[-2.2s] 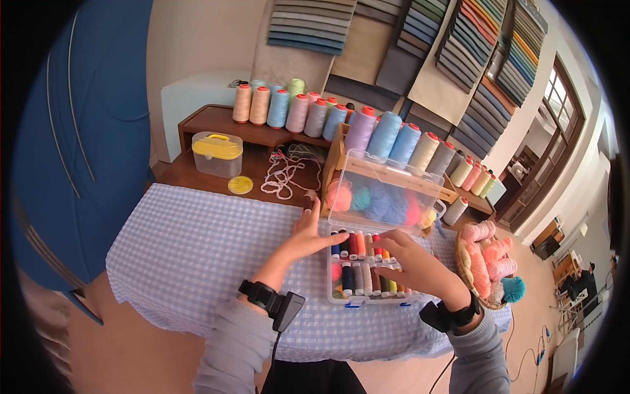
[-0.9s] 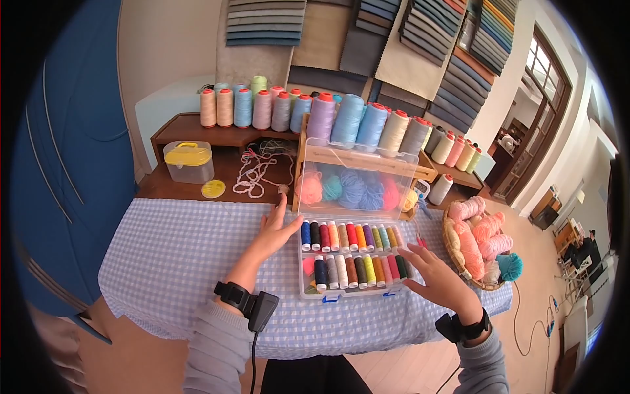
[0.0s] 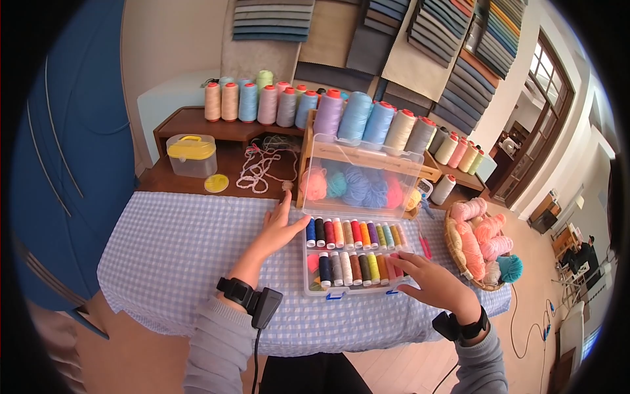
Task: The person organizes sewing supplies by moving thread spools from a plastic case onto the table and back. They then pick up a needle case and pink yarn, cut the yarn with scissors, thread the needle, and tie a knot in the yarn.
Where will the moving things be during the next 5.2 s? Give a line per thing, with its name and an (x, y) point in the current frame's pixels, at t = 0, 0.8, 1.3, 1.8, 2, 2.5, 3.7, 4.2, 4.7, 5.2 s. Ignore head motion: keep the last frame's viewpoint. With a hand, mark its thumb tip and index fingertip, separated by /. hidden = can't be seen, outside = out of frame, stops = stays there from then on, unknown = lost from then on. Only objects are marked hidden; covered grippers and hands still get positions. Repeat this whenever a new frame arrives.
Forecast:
right hand: (402, 288)/(396, 258) (403, 278)/(401, 250) (403, 278)/(401, 250) (408, 274)/(403, 248) (414, 247)/(410, 229) (403, 247)/(399, 222) (413, 255)/(410, 233) (415, 272)/(410, 246) (415, 279)/(411, 252) (419, 274)/(410, 254)

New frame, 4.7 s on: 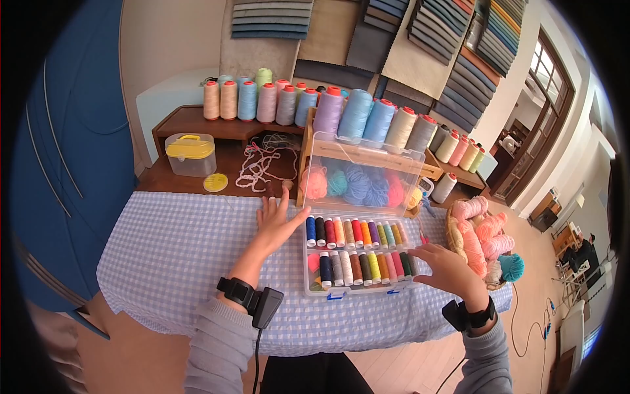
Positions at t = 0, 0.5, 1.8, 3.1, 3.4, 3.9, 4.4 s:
right hand: (417, 279)/(413, 251) (420, 273)/(412, 253) (328, 286)/(329, 259) (411, 216)/(404, 213) stops

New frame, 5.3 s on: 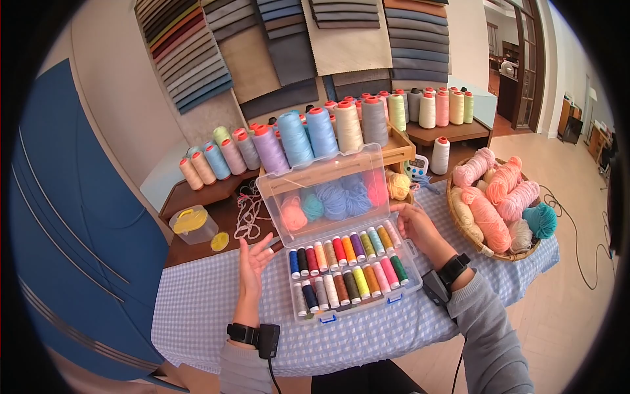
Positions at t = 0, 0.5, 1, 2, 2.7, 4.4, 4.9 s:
dark brown thread spool: (267, 247) (278, 253) hidden hidden hidden hidden hidden
left hand: (239, 240)/(270, 237) (245, 239)/(272, 233) (248, 239)/(279, 237) (260, 239)/(286, 231) (260, 239)/(288, 233) (259, 240)/(287, 234) (252, 241)/(279, 233)

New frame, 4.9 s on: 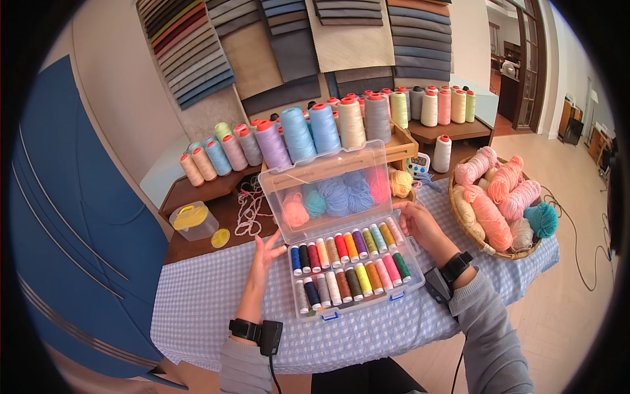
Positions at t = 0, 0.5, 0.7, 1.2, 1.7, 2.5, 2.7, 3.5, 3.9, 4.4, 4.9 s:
left hand: (254, 237)/(281, 229) (256, 235)/(280, 232) (259, 236)/(279, 233) (271, 242)/(269, 231) (273, 244)/(270, 232) (271, 245)/(268, 232) (271, 246)/(266, 232) (271, 240)/(266, 231) (251, 236)/(273, 232) (253, 237)/(282, 229) (256, 238)/(285, 227)

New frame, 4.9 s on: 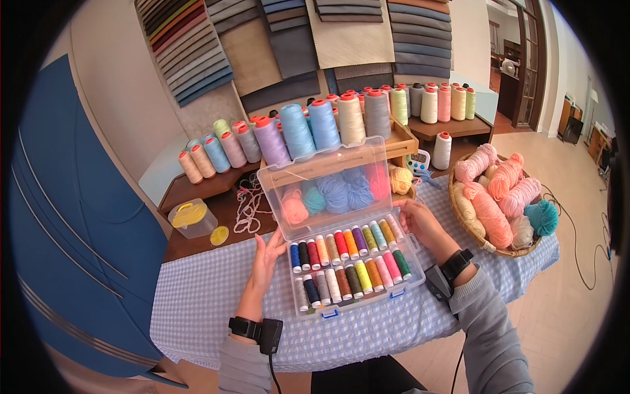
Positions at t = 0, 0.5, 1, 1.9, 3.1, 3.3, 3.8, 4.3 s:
left hand: (255, 235)/(284, 224) (260, 236)/(289, 227) (265, 237)/(289, 229) (304, 260)/(289, 227) (243, 234)/(252, 227) (244, 235)/(255, 228) (231, 238)/(230, 226) (236, 235)/(248, 223)

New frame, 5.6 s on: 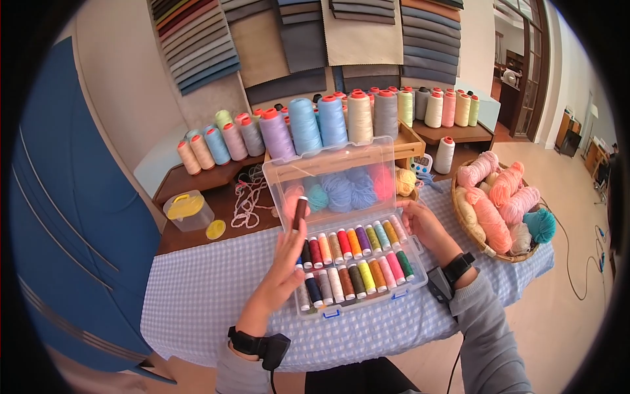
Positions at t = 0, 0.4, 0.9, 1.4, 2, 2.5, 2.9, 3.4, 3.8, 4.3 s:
dark brown thread spool: (299, 214) (305, 252) (284, 311) (357, 286) (425, 257) (425, 259) (417, 248) (420, 246) (421, 243) (438, 207)
left hand: (305, 273)/(302, 223) (336, 317)/(317, 265) (331, 354)/(305, 322) (383, 334)/(378, 300) (454, 294)/(443, 261) (454, 290)/(441, 261) (447, 293)/(436, 259) (450, 293)/(440, 255) (450, 288)/(440, 252) (460, 310)/(453, 271)
right hand: (406, 207)/(394, 205) (407, 206)/(396, 206) (405, 208)/(394, 206) (404, 207)/(394, 205) (404, 208)/(393, 206) (404, 208)/(394, 206) (416, 193)/(406, 192) (404, 242)/(407, 251) (402, 233)/(407, 247) (433, 184)/(432, 203)

